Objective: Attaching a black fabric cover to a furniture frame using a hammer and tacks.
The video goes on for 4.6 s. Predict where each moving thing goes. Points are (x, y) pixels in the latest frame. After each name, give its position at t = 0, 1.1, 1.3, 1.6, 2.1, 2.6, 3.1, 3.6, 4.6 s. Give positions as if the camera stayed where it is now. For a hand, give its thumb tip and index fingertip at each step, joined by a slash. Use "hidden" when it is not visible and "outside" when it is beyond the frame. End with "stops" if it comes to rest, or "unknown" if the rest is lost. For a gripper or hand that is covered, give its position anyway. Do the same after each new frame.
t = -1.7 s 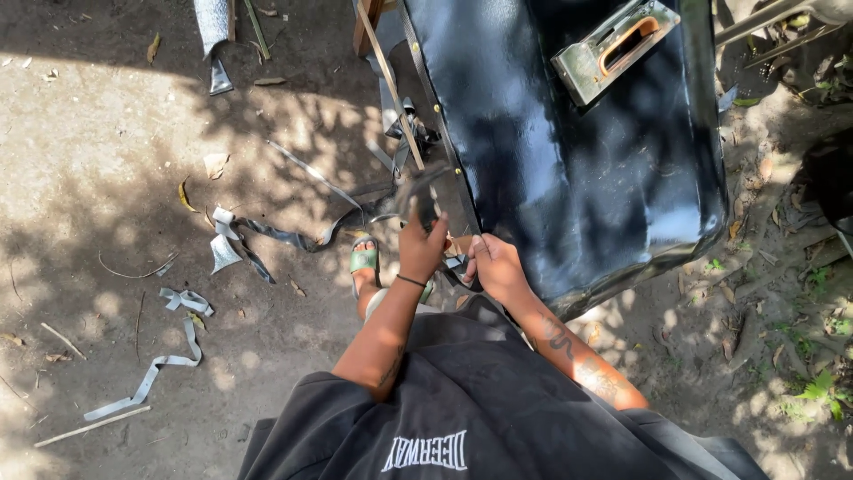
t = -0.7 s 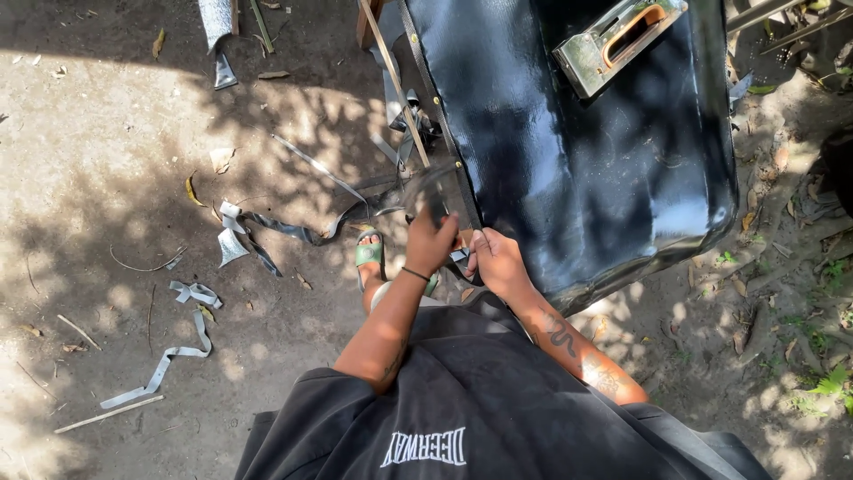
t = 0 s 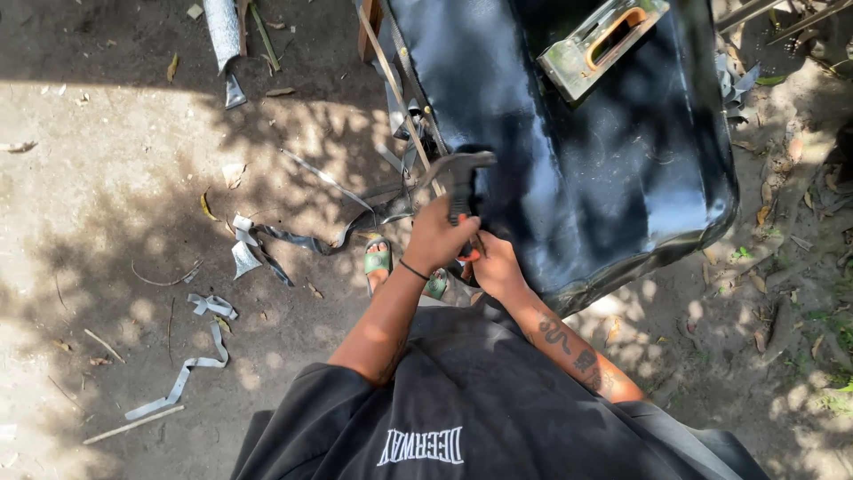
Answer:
claw hammer with black and orange handle: (460, 193) (579, 174) stops
long black trim strip: (469, 267) (466, 228) (470, 228) (469, 226) (468, 229) (462, 227) (463, 227) (464, 233) (475, 252)
left hand: (481, 220)/(463, 219) (362, 220)/(366, 216) (398, 219)/(404, 216) (447, 212)/(450, 209) (471, 221)/(460, 224) (457, 222)/(458, 221) (465, 221)/(464, 223) (470, 223)/(467, 228) (472, 226)/(467, 234)
right hand: (475, 237)/(463, 262) (469, 241)/(457, 247) (473, 236)/(461, 243) (473, 238)/(460, 248) (473, 240)/(459, 252) (470, 238)/(457, 248) (470, 237)/(458, 247) (471, 240)/(459, 251) (484, 291)/(492, 303)

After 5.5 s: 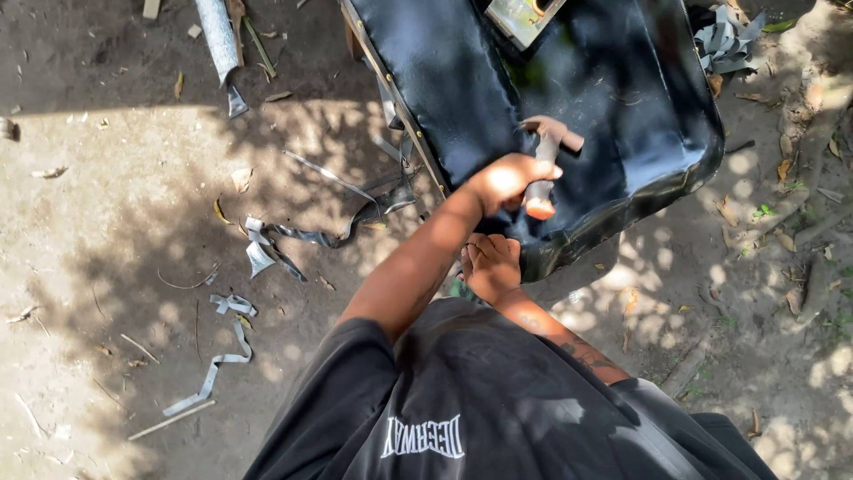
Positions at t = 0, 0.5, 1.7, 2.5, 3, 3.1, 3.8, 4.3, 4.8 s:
claw hammer with black and orange handle: (545, 163) (396, 225) (426, 222) (430, 218) (410, 232) (425, 228) (529, 141) (537, 131) (537, 131)
left hand: (562, 173)/(550, 190) (419, 227)/(416, 242) (440, 227)/(436, 240) (444, 226)/(440, 238) (428, 226)/(437, 238) (441, 228)/(445, 246) (547, 156)/(520, 167) (403, 134)/(407, 136) (405, 194)/(415, 195)
right hand: (459, 242)/(473, 257) (455, 243)/(468, 254) (460, 251)/(470, 261) (460, 250)/(469, 258) (457, 249)/(469, 258) (459, 250)/(469, 258) (475, 236)/(478, 254) (468, 243)/(472, 250) (488, 247)/(476, 252)

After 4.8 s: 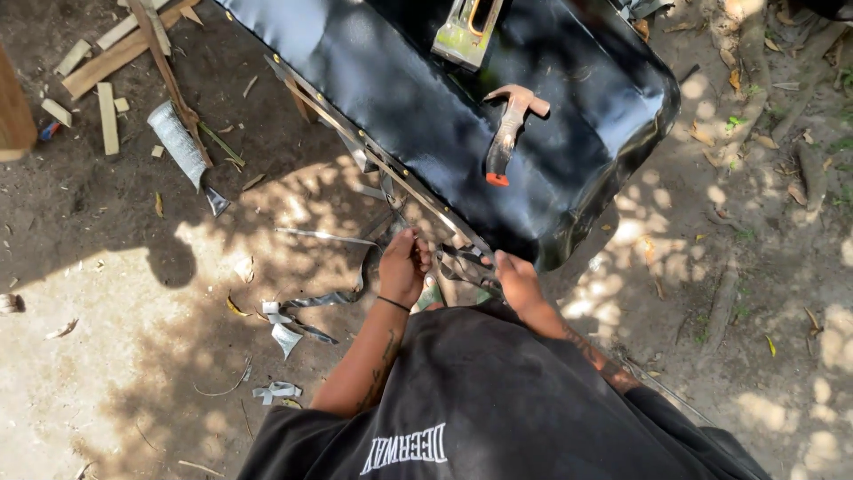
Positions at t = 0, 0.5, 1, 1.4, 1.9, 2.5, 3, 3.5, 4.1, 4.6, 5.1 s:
claw hammer with black and orange handle: (507, 133) (507, 133) (507, 133) (507, 133) (507, 133) (507, 133) (507, 133) (507, 133) (507, 133) (510, 157) (440, 272)
long black trim strip: (485, 249) (485, 254) (484, 256) (485, 257) (485, 255) (488, 255) (491, 257) (502, 268) (505, 274) (512, 283) (513, 288)
left hand: (409, 232)/(418, 230) (482, 245)/(476, 252) (474, 252)/(475, 250) (479, 251)/(480, 250) (478, 250)/(479, 251) (481, 247)/(478, 253) (487, 246)/(486, 252) (486, 248)/(486, 253) (475, 192)/(463, 190) (518, 173)/(517, 176) (463, 277)/(455, 280)
right hand: (500, 252)/(491, 260) (491, 262)/(486, 273) (492, 260)/(486, 271) (492, 259)/(488, 273) (493, 261)/(490, 274) (494, 262)/(493, 280) (494, 264)/(493, 280) (517, 284)/(519, 301) (521, 284)/(517, 299) (528, 291)/(521, 306) (523, 292)/(520, 308)

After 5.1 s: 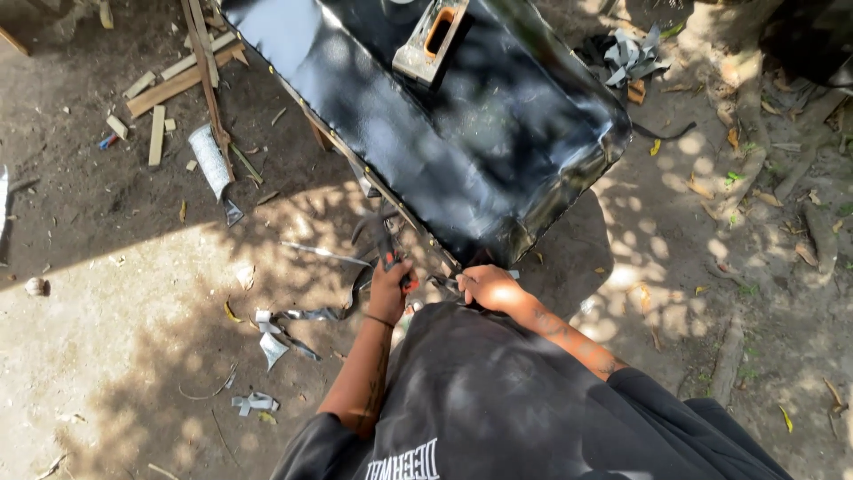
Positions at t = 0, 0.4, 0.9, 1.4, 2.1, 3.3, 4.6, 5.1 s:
claw hammer with black and orange handle: (389, 253) (394, 264) (402, 268) (407, 269) (422, 275) (411, 287) (364, 287) (426, 151)
long black trim strip: (453, 272) (453, 272) (456, 273) (455, 271) (456, 271) (460, 270) (507, 290) (482, 323)
left hand: (410, 260)/(403, 262) (409, 264)/(410, 268) (417, 267)/(416, 272) (425, 272)/(423, 280) (437, 283)/(433, 291) (430, 280)/(434, 290) (386, 302)/(384, 314) (445, 165)/(432, 174)
right hand: (461, 276)/(459, 293) (461, 278)/(462, 296) (462, 278)/(462, 297) (460, 278)/(461, 297) (461, 276)/(464, 297) (465, 277)/(474, 294) (601, 359)/(596, 316) unknown

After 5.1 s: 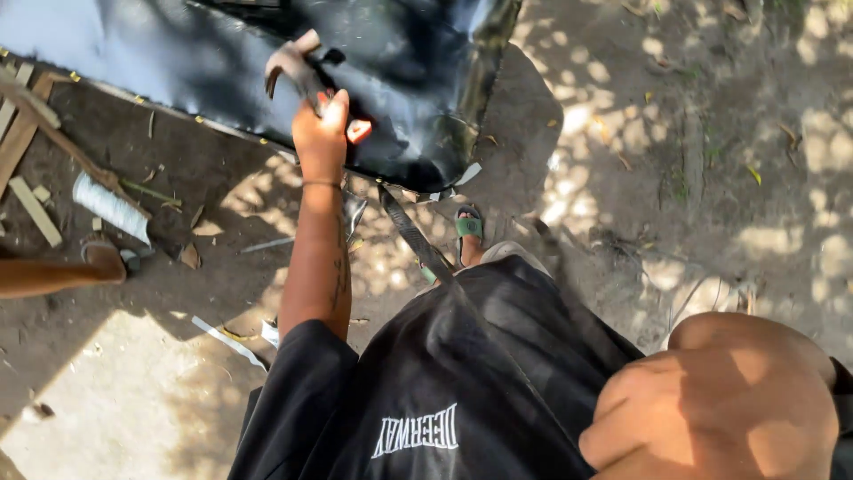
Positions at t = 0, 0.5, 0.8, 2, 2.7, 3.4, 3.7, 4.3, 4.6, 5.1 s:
claw hammer with black and orange handle: (313, 87) (343, 57) stops
long black trim strip: (459, 244) (451, 287) (441, 225) (420, 187) (431, 191) (435, 191) (436, 189) (439, 188) stops
left hand: (343, 92)/(334, 110) (287, 101)/(287, 118) (417, 201)/(418, 210) (417, 182)/(417, 188) (423, 192)/(423, 189) (433, 192)/(435, 191) (434, 187)/(435, 186) (436, 186)/(436, 183) (437, 188)/(434, 184) (349, 94)/(321, 104)

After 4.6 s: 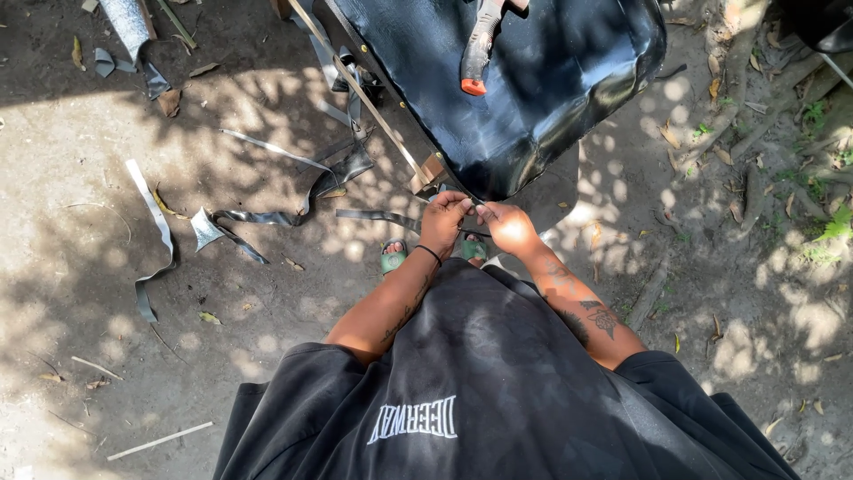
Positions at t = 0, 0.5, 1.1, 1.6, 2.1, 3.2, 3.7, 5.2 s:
claw hammer with black and orange handle: (481, 40) (481, 40) (452, 243) (474, 244) (464, 251) (488, 234) (487, 240) (484, 229)
long black trim strip: (475, 203) (479, 207) (494, 217) (493, 214) (497, 214) (492, 209) (491, 208) (508, 209)
left hand: (469, 200)/(467, 195) (466, 72)/(433, 63) (469, 247)/(464, 235) (490, 246)/(489, 241) (478, 251)/(480, 249) (505, 238)/(482, 241) (498, 244)/(509, 239) (512, 218)/(506, 220)
right hand: (478, 206)/(479, 222) (487, 210)/(494, 231) (496, 219)/(511, 236) (493, 220)/(508, 229) (500, 220)/(520, 223) (496, 216)/(514, 210) (497, 217)/(513, 212) (524, 224)/(520, 214)

